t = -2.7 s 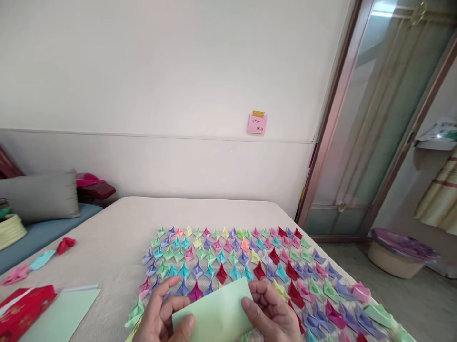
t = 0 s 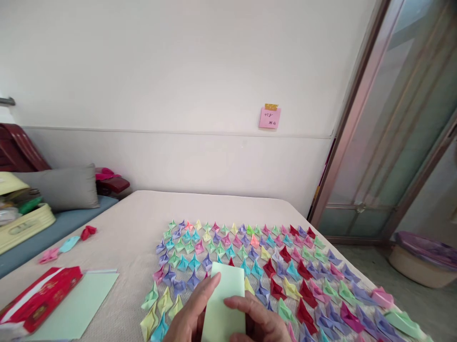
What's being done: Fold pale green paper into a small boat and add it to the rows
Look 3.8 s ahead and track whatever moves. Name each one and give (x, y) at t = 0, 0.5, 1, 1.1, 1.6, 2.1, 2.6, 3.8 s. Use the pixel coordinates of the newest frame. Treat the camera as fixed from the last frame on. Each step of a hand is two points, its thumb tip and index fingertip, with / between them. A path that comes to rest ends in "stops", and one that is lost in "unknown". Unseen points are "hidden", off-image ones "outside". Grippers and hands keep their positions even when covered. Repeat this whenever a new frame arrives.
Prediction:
pale green folding paper: hidden (224, 302) (224, 304) (225, 304) (225, 314) (227, 317) (223, 305) (216, 284)

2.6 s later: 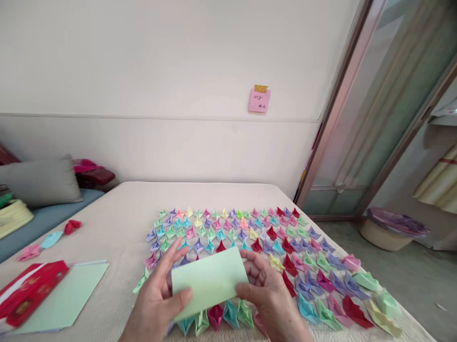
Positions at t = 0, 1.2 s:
pale green folding paper: (210, 282) (204, 265)
left hand: (193, 279)/(178, 240) (160, 254)/(154, 246)
right hand: (235, 288)/(234, 254) (208, 294)/(214, 268)

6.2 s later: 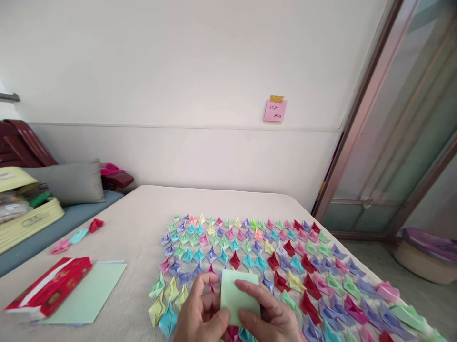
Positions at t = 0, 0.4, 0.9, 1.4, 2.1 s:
pale green folding paper: (239, 297) (242, 290) (236, 297) (231, 290) (234, 291)
left hand: (233, 304)/(221, 281) (231, 299)/(219, 276) (235, 302)/(225, 279) (226, 293)/(217, 273) (219, 281)/(224, 289)
right hand: (239, 308)/(239, 285) (238, 302)/(240, 280) (232, 317)/(232, 283) (242, 312)/(240, 283) (243, 308)/(244, 290)

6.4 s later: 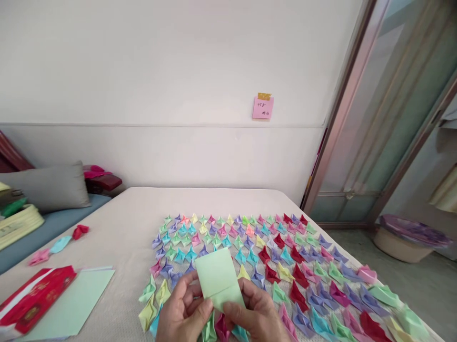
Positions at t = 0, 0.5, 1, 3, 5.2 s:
pale green folding paper: (219, 280) (216, 288) (215, 295) (222, 285) (223, 297)
left hand: (216, 290)/(203, 272) (220, 299)/(212, 276) (217, 298)/(210, 277) unknown
right hand: (223, 303)/(224, 300) (219, 306)/(222, 301) (214, 327)/(214, 304) (234, 301)/(238, 318) (228, 325)/(226, 312)

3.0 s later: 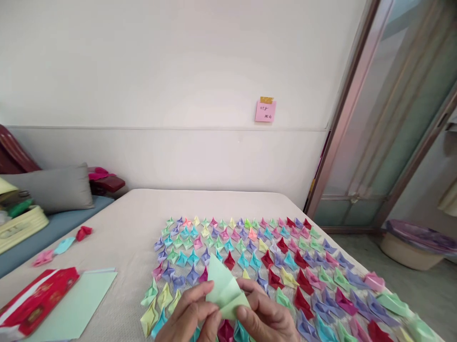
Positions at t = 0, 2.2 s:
pale green folding paper: (226, 290) (226, 302)
right hand: (238, 307)/(242, 325) (231, 331)/(229, 318)

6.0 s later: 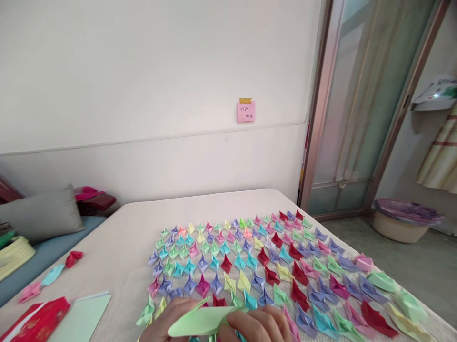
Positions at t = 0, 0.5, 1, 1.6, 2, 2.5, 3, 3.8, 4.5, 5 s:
pale green folding paper: hidden hidden (219, 312) (211, 328) (213, 319) (207, 331) (212, 338) (217, 321) (219, 312) (225, 326)

